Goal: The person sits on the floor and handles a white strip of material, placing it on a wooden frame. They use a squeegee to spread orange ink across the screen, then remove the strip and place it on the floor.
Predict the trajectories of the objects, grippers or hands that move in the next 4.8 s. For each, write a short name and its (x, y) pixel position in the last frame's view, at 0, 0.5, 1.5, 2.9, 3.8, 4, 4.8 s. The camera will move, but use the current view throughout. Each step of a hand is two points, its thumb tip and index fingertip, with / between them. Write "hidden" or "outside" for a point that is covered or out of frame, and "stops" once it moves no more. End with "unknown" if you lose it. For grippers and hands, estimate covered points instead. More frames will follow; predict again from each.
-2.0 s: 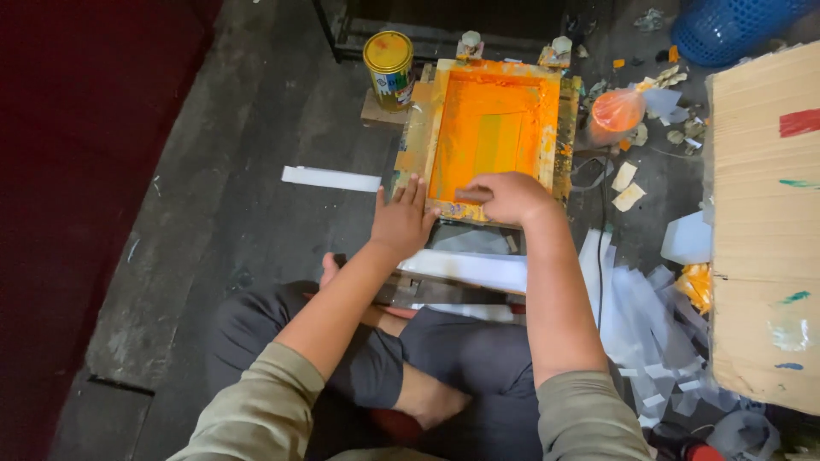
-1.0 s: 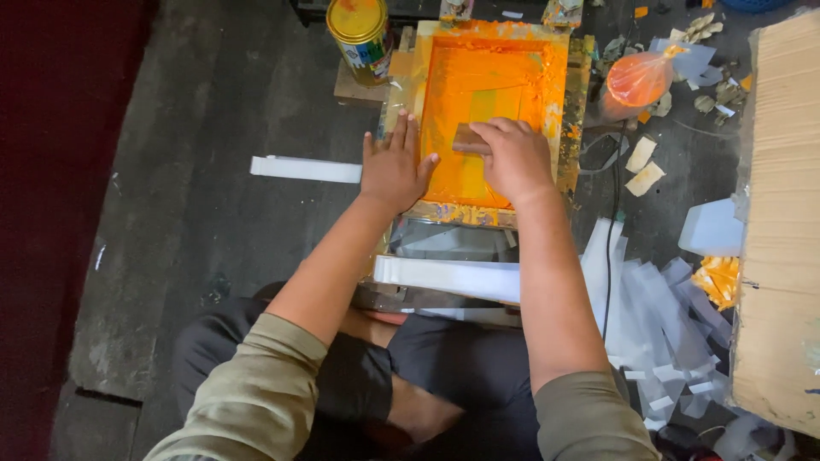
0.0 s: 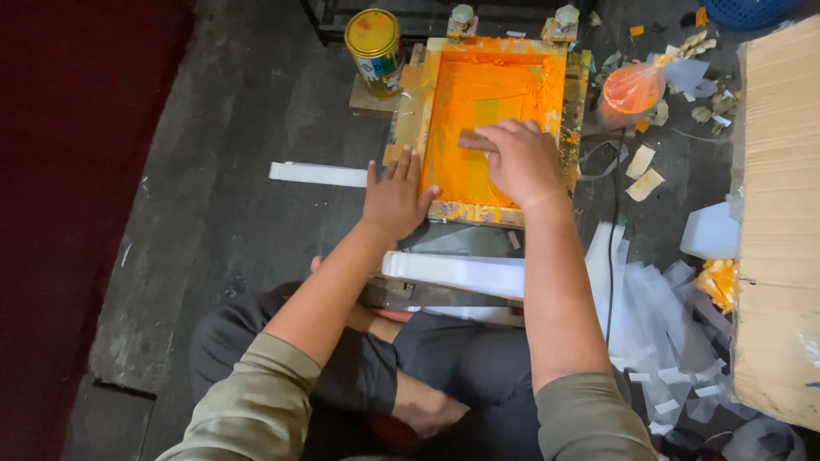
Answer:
wooden squeegee: (486, 141) (482, 147) (491, 125) (482, 129) (471, 169) (481, 129) (477, 190)
left hand: (437, 184)/(414, 155) (438, 161)/(417, 132) (437, 177)/(415, 145) (437, 164)/(414, 132) (428, 207)/(409, 170) (431, 183)/(411, 149) (429, 197)/(415, 166)
right hand: (492, 153)/(477, 133) (486, 163)/(472, 137) (503, 140)/(484, 114) (490, 143)/(474, 120) (476, 180)/(464, 166) (484, 144)/(471, 120) (483, 201)/(467, 186)

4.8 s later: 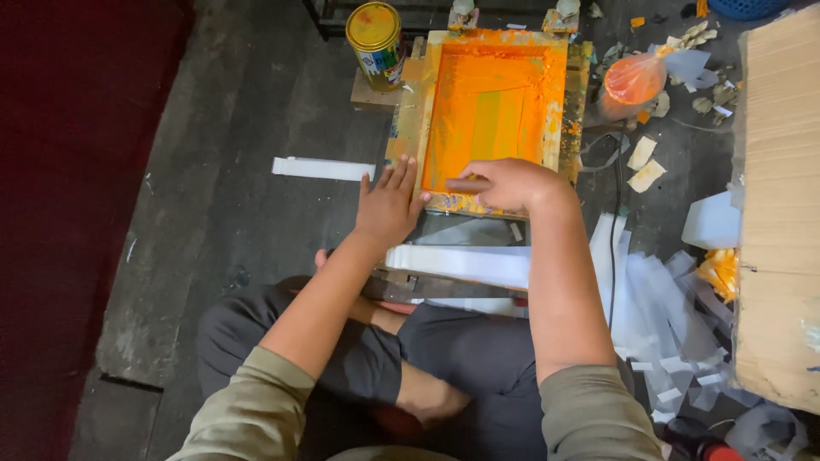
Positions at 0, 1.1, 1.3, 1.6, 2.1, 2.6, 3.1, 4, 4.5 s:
wooden squeegee: (475, 186) (483, 162) (478, 183) (482, 147) (480, 142) (478, 180) (481, 139) (551, 189) (540, 194)
left hand: (428, 193)/(413, 162) (431, 193)/(415, 160) (427, 216)/(412, 179) (428, 201)/(411, 164) (440, 164)/(420, 126) (429, 208)/(418, 170) (441, 157)/(422, 118) (418, 221)/(417, 192) (421, 215)/(417, 187)
right hand: (481, 196)/(465, 181) (487, 173)/(477, 155) (483, 191)/(472, 177) (485, 158)/(473, 141) (487, 154)/(473, 134) (489, 187)/(468, 172) (491, 153)/(474, 127) (563, 205)/(547, 181) (553, 212)/(536, 192)

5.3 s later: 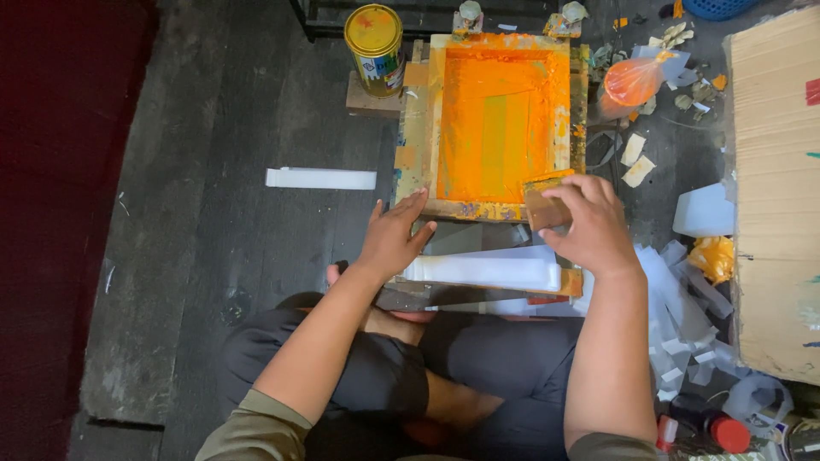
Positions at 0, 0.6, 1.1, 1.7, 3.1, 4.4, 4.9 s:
wooden squeegee: (551, 201) (550, 200) (549, 199) (549, 198) (562, 185) (586, 151) (579, 165)
wooden printing screen with orange ink: (498, 127) (498, 127) (498, 124) (500, 121) (502, 114) (514, 97) (512, 104)
translucent white strip: hidden hidden hidden hidden (490, 214) (477, 198) (479, 220)
left hand: (435, 222)/(426, 191) (434, 223)/(426, 189) (435, 222)/(426, 188) (436, 222)/(427, 188) (431, 233)/(408, 179) (464, 230)/(474, 218) (427, 240)/(436, 233)
right hand: (547, 233)/(545, 196) (524, 227)/(526, 177) (523, 225)/(527, 174) (523, 223)/(530, 171) (528, 210)/(545, 169) (536, 185)/(588, 141) (533, 193)/(578, 151)

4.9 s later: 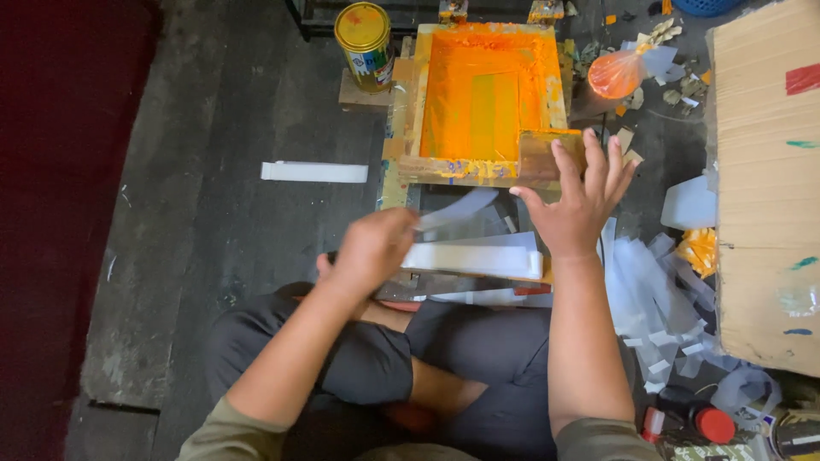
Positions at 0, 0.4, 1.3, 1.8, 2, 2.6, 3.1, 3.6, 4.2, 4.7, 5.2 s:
wooden squeegee: (552, 156) (537, 180) (528, 180) stops
wooden printing screen with orange ink: (488, 100) (480, 114) (472, 112) stops
translucent white strip: (457, 210) (450, 225) (470, 245) (491, 237) (475, 227) (424, 195) (411, 188) (408, 186) (397, 189) (366, 223) (376, 240)
left hand: (410, 231)/(418, 224) (388, 226)/(387, 212) (413, 228)/(411, 225) (420, 239)/(416, 237) (405, 219)/(401, 218) (353, 192)/(354, 195) (343, 184)/(342, 191) (342, 184)/(342, 190) (353, 189)/(379, 169) (416, 232)/(419, 200) (416, 238)/(434, 212)
right hand: (512, 185)/(552, 143) (517, 199)/(523, 159) (411, 249)/(409, 194) (438, 227)/(417, 219) (452, 217)/(429, 214) (466, 196)/(459, 208) (470, 192)/(461, 205) (477, 188)/(471, 179) (467, 192)/(462, 178) (429, 228)/(422, 213) (424, 252)/(418, 246)

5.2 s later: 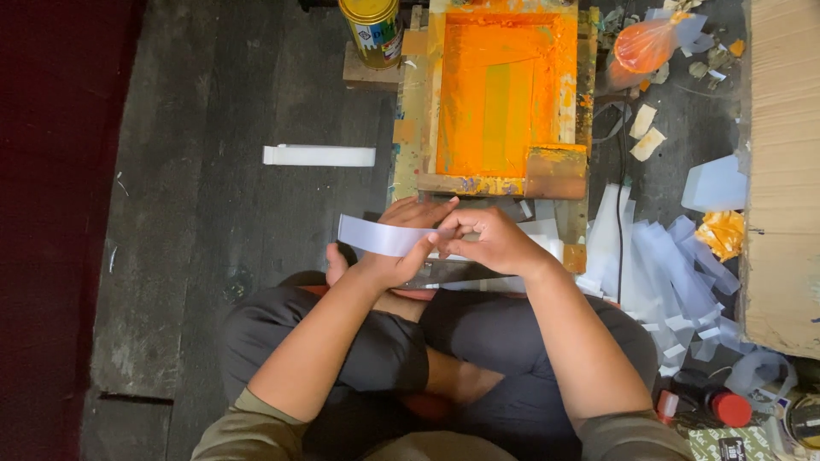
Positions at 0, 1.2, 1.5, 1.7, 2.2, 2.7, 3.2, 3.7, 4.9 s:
translucent white strip: (395, 239) (416, 225) (429, 218) (442, 208) (457, 186) (456, 183) (463, 186) (468, 181) (503, 200)
left hand: (437, 237)/(455, 208) (423, 221)/(450, 209) (420, 221)/(449, 207) (417, 218)/(442, 206) (394, 206)/(411, 196) (384, 188)/(393, 181) (380, 195)/(397, 183) (397, 194)/(399, 170) (425, 212)/(426, 185)
right hand: (442, 249)/(437, 242) (478, 223)/(474, 206) (493, 209)/(490, 205) (505, 196)/(503, 192) (525, 180)/(526, 173) (531, 179)/(529, 169) (552, 180)/(539, 170) (532, 178)/(549, 154) (486, 209)/(473, 177)

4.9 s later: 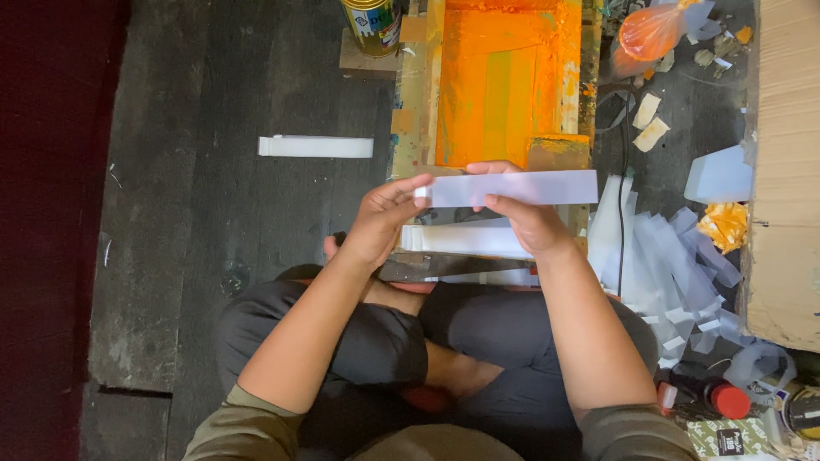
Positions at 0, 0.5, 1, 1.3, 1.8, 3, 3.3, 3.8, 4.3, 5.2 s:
translucent white strip: (506, 190) (532, 196) (531, 199) (528, 198) (504, 198) (416, 176) (417, 175) (420, 170) (418, 172) (381, 216)
left hand: (426, 202)/(427, 174) (443, 228)/(450, 197) (446, 231)/(455, 207) (442, 224)/(450, 203) (429, 205)/(428, 189) (355, 167)/(336, 172) (359, 168)/(332, 171) (362, 165)/(350, 159) (374, 169)/(380, 149) (441, 217)/(449, 199)
right hand: (488, 199)/(475, 166) (469, 208)/(458, 188) (468, 205)/(456, 188) (469, 203)/(457, 187) (472, 199)/(462, 181) (482, 189)/(473, 166) (490, 182)/(478, 162) (494, 176)/(496, 161) (498, 174)/(499, 167) (448, 224)/(444, 212)

